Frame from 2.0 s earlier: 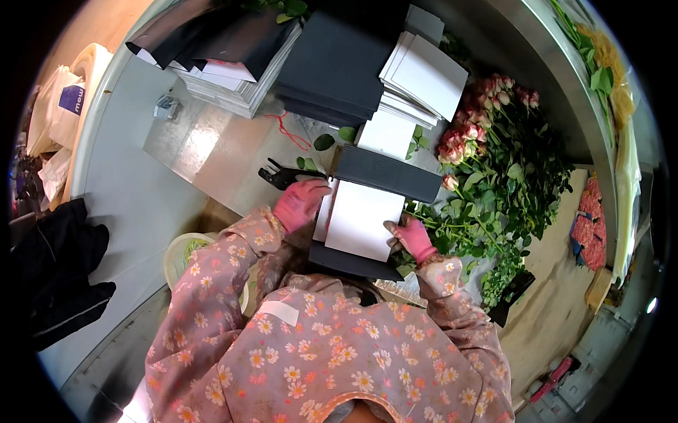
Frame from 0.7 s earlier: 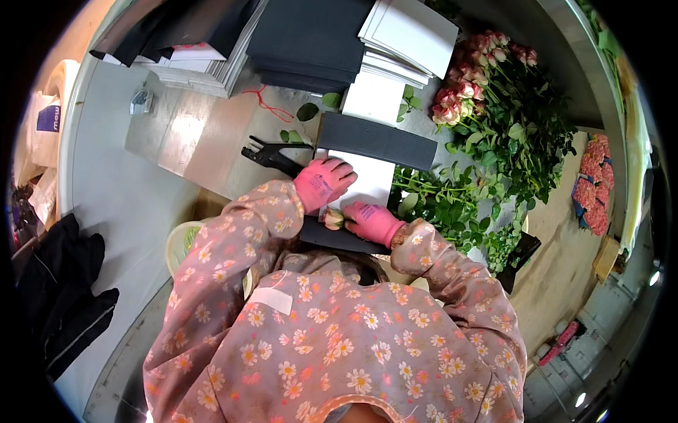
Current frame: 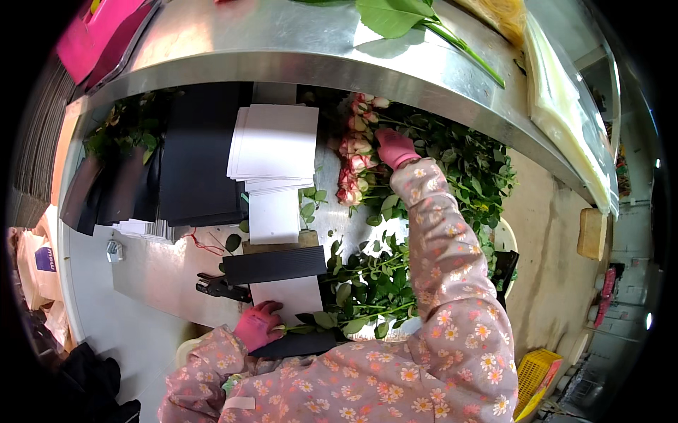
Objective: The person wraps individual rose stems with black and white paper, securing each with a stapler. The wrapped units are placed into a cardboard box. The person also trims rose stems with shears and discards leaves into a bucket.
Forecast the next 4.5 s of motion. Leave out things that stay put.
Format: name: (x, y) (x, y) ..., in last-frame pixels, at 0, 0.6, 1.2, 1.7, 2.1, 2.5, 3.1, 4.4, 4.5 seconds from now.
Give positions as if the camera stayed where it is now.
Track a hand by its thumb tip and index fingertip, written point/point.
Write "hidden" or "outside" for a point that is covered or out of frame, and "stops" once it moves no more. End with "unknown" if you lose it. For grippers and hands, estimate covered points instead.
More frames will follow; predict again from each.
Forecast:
pair of pink roses: (364, 131) (363, 132) (509, 189) (516, 221) (470, 210) (488, 202) (336, 298) (275, 309) (275, 309)
left hand: (281, 335)/(279, 323) (282, 335)/(280, 323) (280, 334)/(278, 322) (282, 329)/(278, 317) (281, 327)/(278, 317) (281, 327)/(277, 317) (283, 326)/(280, 318) (276, 320)/(273, 301) (276, 319)/(274, 300)
right hand: (383, 143)/(383, 136) (378, 146)/(379, 131) (481, 192)/(497, 162) (501, 235)/(531, 202) (462, 225)/(480, 204) (486, 200)/(497, 196) (354, 297)/(358, 285) (395, 206)/(414, 192) (407, 202)/(428, 189)

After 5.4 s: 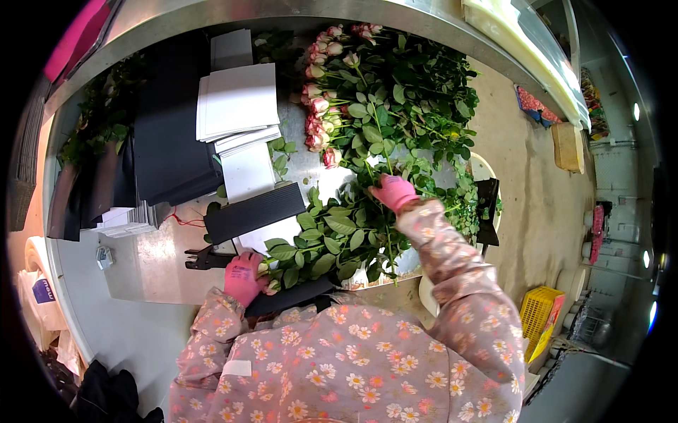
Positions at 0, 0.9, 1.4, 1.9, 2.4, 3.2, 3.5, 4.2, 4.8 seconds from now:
white cardboard sheet: (243, 99) (243, 99) (243, 99) (243, 99) (243, 99) (243, 99) (243, 99) (258, 114) (263, 264)
pink rose stem: (352, 60) (352, 60) (352, 60) (422, 61) (565, 181) (255, 236) (255, 239) (250, 242) hidden
left hand: (266, 281)/(261, 260) (261, 266)/(241, 250) (261, 270)/(255, 253) (261, 271)/(255, 253) (260, 266)/(257, 249) (264, 266)/(256, 249) (263, 264)/(257, 243) (263, 266)/(254, 247) (255, 266)/(250, 250)
right hand: (370, 188)/(383, 184) (306, 238)/(284, 238) (339, 100)/(342, 94) (421, 91)/(420, 81) (560, 177)/(560, 171) (277, 231)/(270, 227) (268, 238)/(265, 232) (294, 97)/(283, 110) (299, 241)/(314, 239)

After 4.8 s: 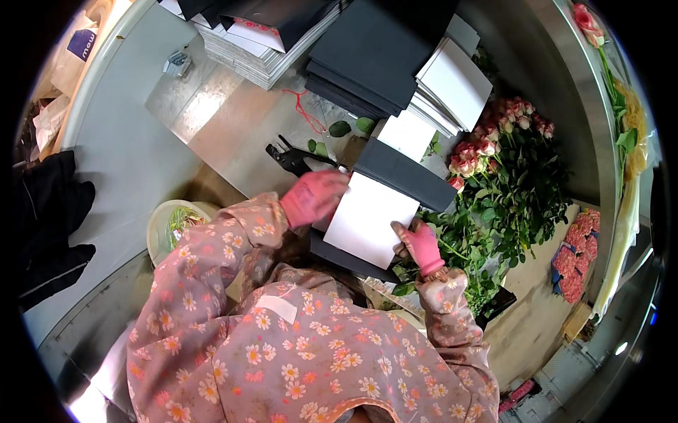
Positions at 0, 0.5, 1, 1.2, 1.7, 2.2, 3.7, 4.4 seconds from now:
black paper-wrapped rose bundle: (403, 177) (376, 180) (360, 227) (359, 217) (358, 228) (361, 220) (363, 219) (370, 231)
white cardboard sheet: (370, 220) (380, 239) (380, 239) (380, 239) hidden hidden hidden hidden
black plier stapler: (291, 160) (291, 160) (291, 160) (291, 160) (291, 160) (291, 160) (398, 247) (342, 265)
left hand: (340, 209)/(351, 194) (354, 232)/(369, 223) (309, 245)/(333, 235) (309, 244)/(322, 230) (332, 212)/(324, 192) (341, 248)/(361, 245) (340, 248)/(364, 240) (353, 219)/(364, 237)
right hand: (394, 223)/(400, 230) (386, 202)/(390, 183) (351, 222)/(352, 190) (347, 223)/(354, 197) (355, 222)/(359, 203) (364, 210)/(362, 185) (416, 270)/(414, 246) (318, 282)/(335, 274)

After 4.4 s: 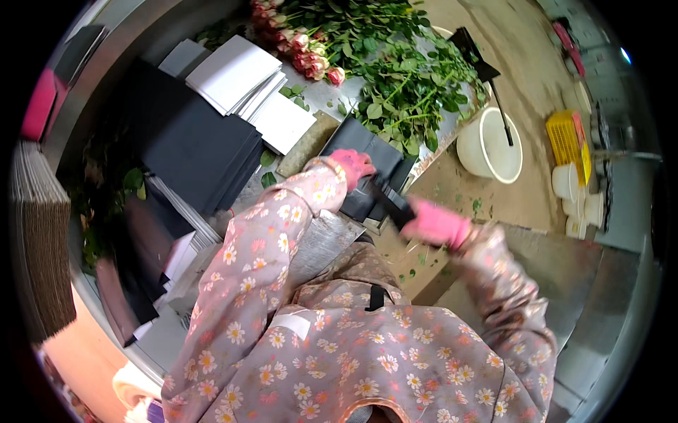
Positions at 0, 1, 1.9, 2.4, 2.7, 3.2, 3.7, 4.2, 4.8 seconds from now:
black paper-wrapped rose bundle: (369, 167) (365, 165) (373, 151) (447, 104) (427, 115) (436, 123) (447, 106) (451, 106) (403, 101)
black plier stapler: (392, 204) (373, 87) (458, 157) (487, 125) (500, 111) (433, 70) (438, 71) (439, 76) (476, 116)
left hand: (355, 181)/(374, 173) (358, 187)/(366, 179) (351, 196)/(340, 192) (430, 140)/(402, 129) (411, 146)/(394, 141) (425, 103)/(408, 105) (432, 99)/(422, 96) (429, 98)/(421, 91) (423, 114)/(422, 120)
right hand: (402, 230)/(400, 212) (380, 75)/(370, 78) (461, 169)/(460, 171) (476, 134)/(468, 131) (506, 117)/(494, 117) (444, 85)/(429, 78) (450, 69)/(427, 66) (439, 67)/(425, 68) (480, 120)/(475, 118)

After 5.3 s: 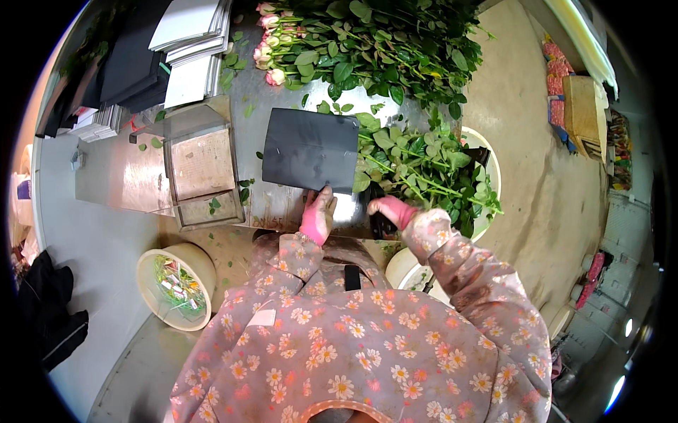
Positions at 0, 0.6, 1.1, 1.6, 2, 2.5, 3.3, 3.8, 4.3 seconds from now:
black paper-wrapped rose bundle: (310, 150) (306, 146) (314, 147) (317, 148) (317, 148) (335, 160) (330, 144) (359, 164) (335, 161)
black plier stapler: (378, 218) (351, 214) (349, 209) (163, 218) (144, 178) stops
long-handled stem cutter: (477, 164) (477, 164) (477, 164) (477, 164) (477, 164) (477, 164) (433, 215) (574, 229) (516, 217)
left hand: (325, 190)/(320, 181) (323, 183)/(320, 184) (330, 187)/(327, 183) (174, 259)/(184, 244) (257, 247)/(261, 213) (421, 156)/(408, 142) (407, 188)/(412, 165) (417, 233)/(428, 208) (427, 172)/(426, 169)
right hand: (367, 219)/(371, 224) (352, 237)/(357, 219) (345, 224)/(355, 217) (179, 225)/(175, 203) (235, 234)/(237, 226) (424, 200)/(415, 197) (412, 293)/(417, 291) (613, 298)/(610, 296) (532, 347)/(538, 330)

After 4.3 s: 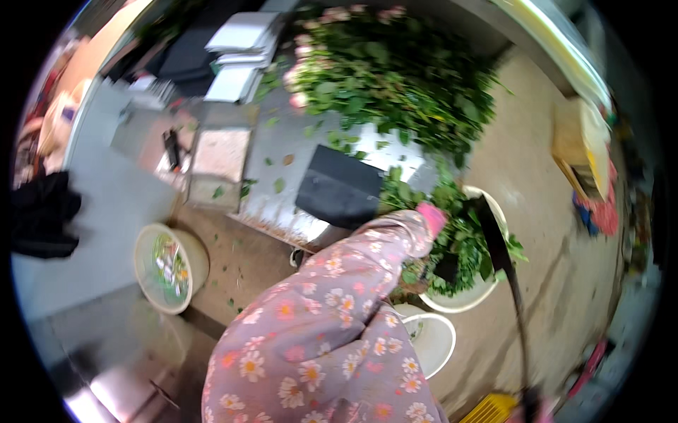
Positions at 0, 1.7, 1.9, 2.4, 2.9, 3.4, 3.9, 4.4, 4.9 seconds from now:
black paper-wrapped rose bundle: (339, 188) (307, 174) (286, 168) (277, 190) (308, 208) (324, 206) (375, 231) (178, 78) (164, 55)
long-handled stem cutter: (503, 259) (462, 276) stops
left hand: (429, 216)/(428, 212) (374, 213)/(390, 187) (338, 207)/(366, 188) (370, 273)/(397, 250) (379, 273)/(400, 255) (409, 238)/(420, 215) (155, 124)/(179, 92) (108, 174)/(114, 165) (115, 179)/(121, 175)
right hand: (500, 418)/(513, 398) (640, 141)/(626, 133) (532, 233)/(543, 172) (342, 245)/(339, 218) (455, 208)/(440, 219) (403, 283)/(421, 258) (390, 267)/(422, 214) (182, 60)/(190, 58) (155, 42)/(171, 43)

